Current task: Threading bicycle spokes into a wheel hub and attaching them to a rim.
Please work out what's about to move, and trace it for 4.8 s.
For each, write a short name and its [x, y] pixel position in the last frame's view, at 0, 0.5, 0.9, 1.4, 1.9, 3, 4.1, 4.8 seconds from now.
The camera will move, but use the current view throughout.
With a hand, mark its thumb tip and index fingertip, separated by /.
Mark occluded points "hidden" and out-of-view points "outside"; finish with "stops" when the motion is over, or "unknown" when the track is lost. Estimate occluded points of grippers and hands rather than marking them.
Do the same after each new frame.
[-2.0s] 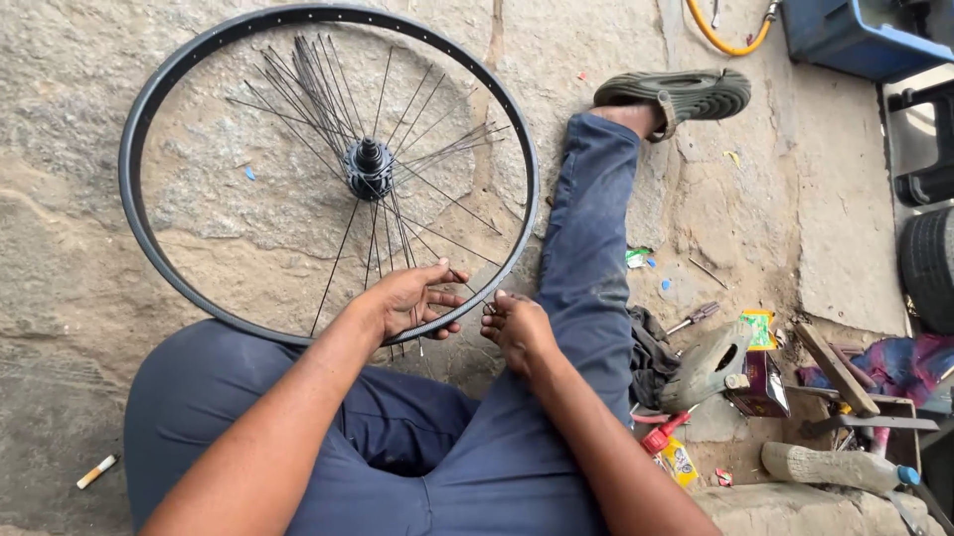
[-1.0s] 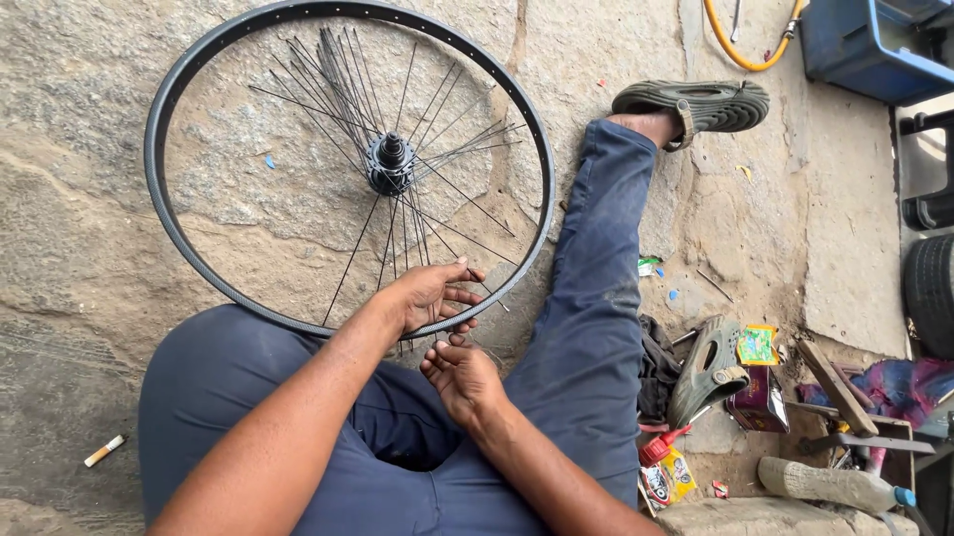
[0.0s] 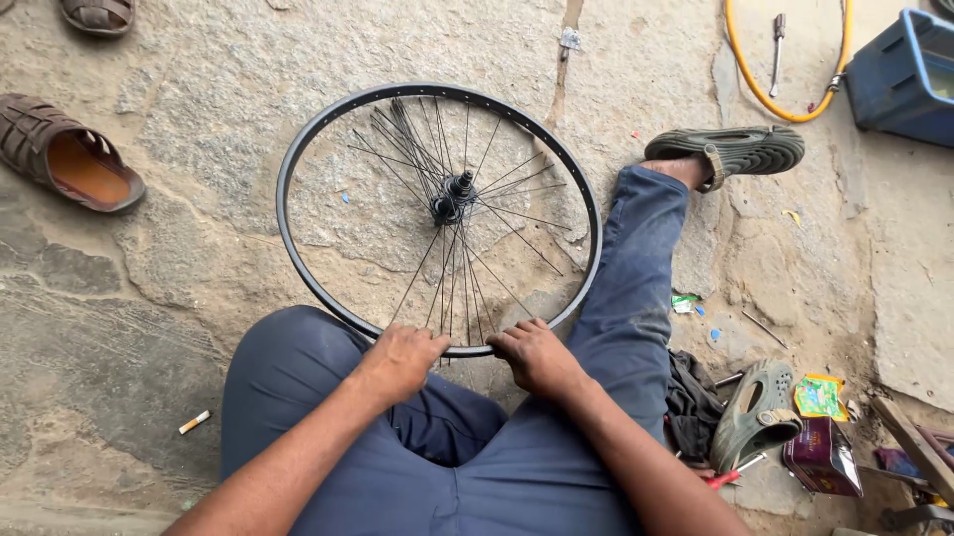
black bicycle wheel with hub and spokes: [440, 219] [457, 227] [465, 222] [455, 226] [471, 225] [463, 216] [465, 211] [534, 292]
left hand: [420, 355]/[447, 340] [412, 350]/[414, 349] [413, 347]/[416, 345] [417, 349]/[416, 351] [415, 347]/[415, 346] [484, 276]/[488, 281] [531, 301]/[539, 303] [510, 318]/[514, 322]
right hand: [502, 355]/[489, 342] [491, 368]/[475, 354] [491, 363]/[473, 346] [488, 368]/[476, 352] [478, 372]/[467, 355] [531, 196]/[521, 188] [739, 409]/[742, 411] outside

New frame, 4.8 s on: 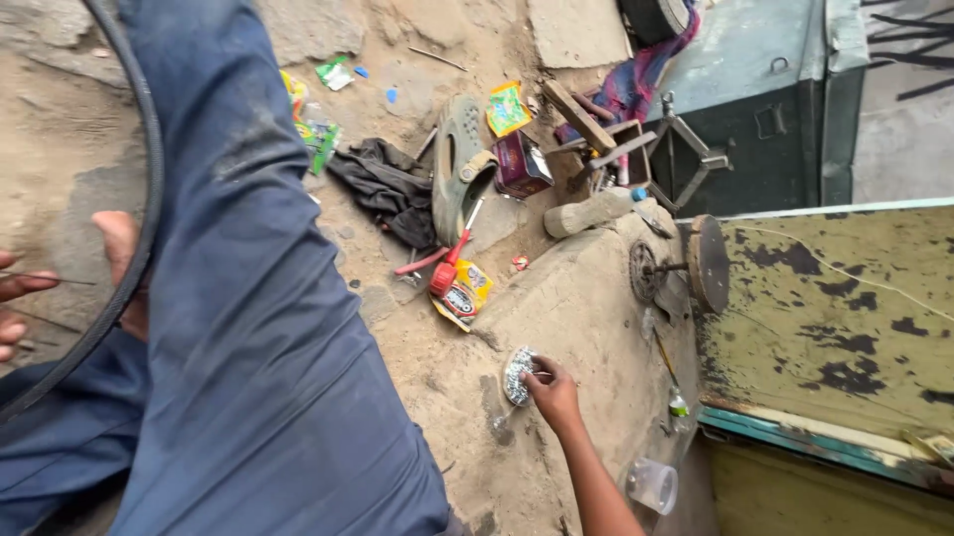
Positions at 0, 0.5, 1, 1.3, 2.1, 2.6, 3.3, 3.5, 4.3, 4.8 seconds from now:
black bicycle wheel with hub and spokes: [45, 194] outside outside outside outside outside outside outside outside outside
small silver spoke nipple: hidden hidden hidden [317, 271] [167, 270] hidden hidden hidden hidden hidden
small silver spoke nipple: hidden hidden hidden hidden hidden hidden hidden hidden [196, 243] [173, 279]
left hand: [29, 266]/[55, 261] [31, 275]/[64, 263] [64, 264]/[99, 257] [59, 257]/[93, 265] outside/[47, 259] [1, 264]/[37, 269] [6, 271]/[26, 299] outside/[25, 282] [22, 270]/[37, 292] [6, 315]/[18, 334]

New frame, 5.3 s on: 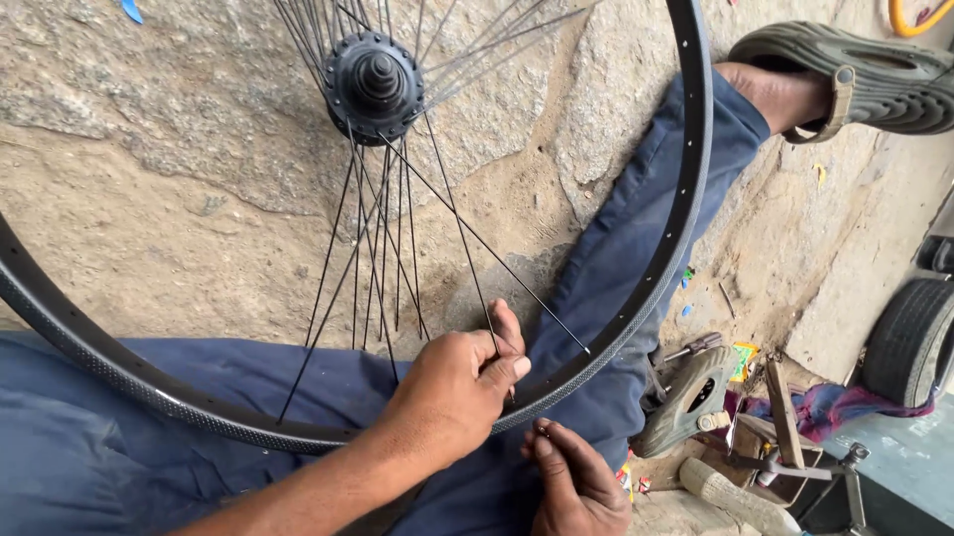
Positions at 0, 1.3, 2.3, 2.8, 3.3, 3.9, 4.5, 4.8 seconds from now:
black bicycle wheel with hub and spokes: [350, 122] [345, 127] [346, 124] [344, 122] [333, 117] [322, 128] [327, 121] [328, 121]
left hand: [524, 361]/[517, 377] [530, 360]/[517, 376] [524, 363]/[513, 378] [524, 367]/[516, 378] [521, 360]/[510, 373] [519, 359]/[507, 373] [520, 360]/[501, 382] [522, 366]/[504, 393]
right hand: [539, 444]/[543, 430] [527, 419]/[572, 404] [511, 422]/[526, 391] [494, 430]/[513, 409] [516, 418]/[531, 402] [530, 415]/[552, 406] [522, 408]/[544, 400] [520, 408]/[530, 393]

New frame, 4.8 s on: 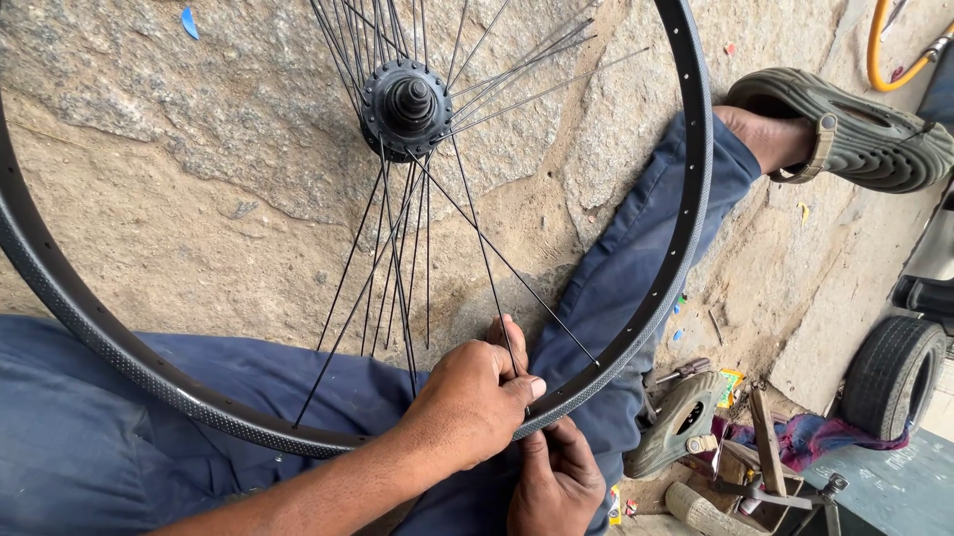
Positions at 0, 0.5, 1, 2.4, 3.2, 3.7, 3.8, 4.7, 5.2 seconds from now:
black bicycle wheel with hub and spokes: [364, 141] [353, 142] [348, 140] [358, 108] [504, 323] [518, 256] [515, 249] [467, 201] [437, 119]
left hand: [540, 383]/[521, 409] [535, 395]/[517, 369] [533, 397]/[510, 372] [509, 422]/[473, 390] outside [123, 366]/[175, 306] [102, 356]/[161, 295] [332, 331]/[278, 241] [466, 261]/[465, 268]
right hand: [528, 426]/[539, 411] [527, 425]/[538, 410] [521, 424]/[529, 409] [587, 397]/[593, 358] outside outside outside [397, 457]/[418, 411] [522, 177]/[499, 155]

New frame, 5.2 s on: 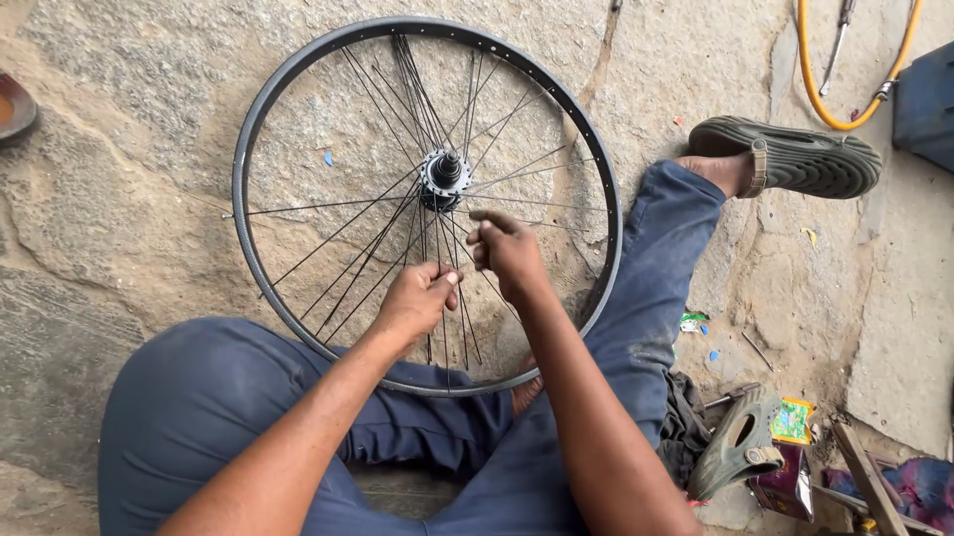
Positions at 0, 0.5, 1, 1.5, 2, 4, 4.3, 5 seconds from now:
black bicycle wheel with hub and spokes: [428, 204] [420, 206] [423, 205] [424, 204] [423, 202] [427, 231] [415, 227] [406, 224]
left hand: [457, 278]/[461, 287] [450, 283]/[455, 287] [451, 283]/[458, 287] [452, 283]/[460, 285] [452, 285]/[457, 291] [496, 348]/[504, 354] [510, 370]/[519, 378] [517, 356]/[519, 371]
right hand: [483, 226]/[469, 218] [481, 167]/[476, 174] [467, 181]/[459, 180] [467, 173]/[470, 183] [474, 169]/[486, 181] unknown

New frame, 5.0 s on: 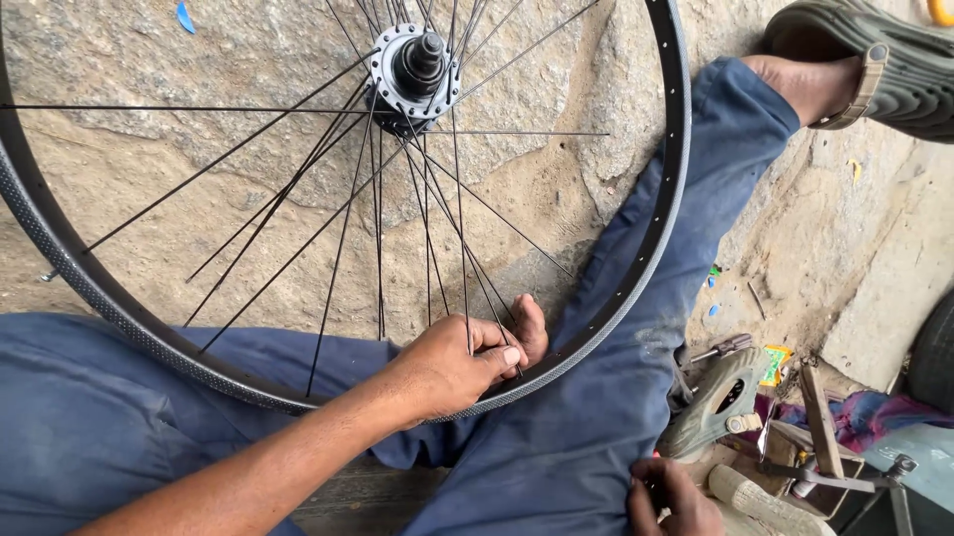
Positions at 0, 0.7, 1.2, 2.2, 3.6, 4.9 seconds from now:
black bicycle wheel with hub and spokes: [355, 116] [353, 107] [349, 112] [338, 109] [335, 102] [324, 87]
small silver spoke nipple: hidden [534, 425] [525, 424] [533, 405] hidden hidden
left hand: [516, 355]/[514, 370] [521, 361]/[520, 372] [522, 367]/[519, 375] [514, 366]/[509, 381] [516, 379]/[509, 381] [498, 366]/[478, 372]
right hand: [639, 482]/[642, 470] [548, 431]/[536, 414] [540, 429]/[535, 416] [534, 408]/[548, 398] [518, 399]/[526, 388] [561, 458]/[563, 428]

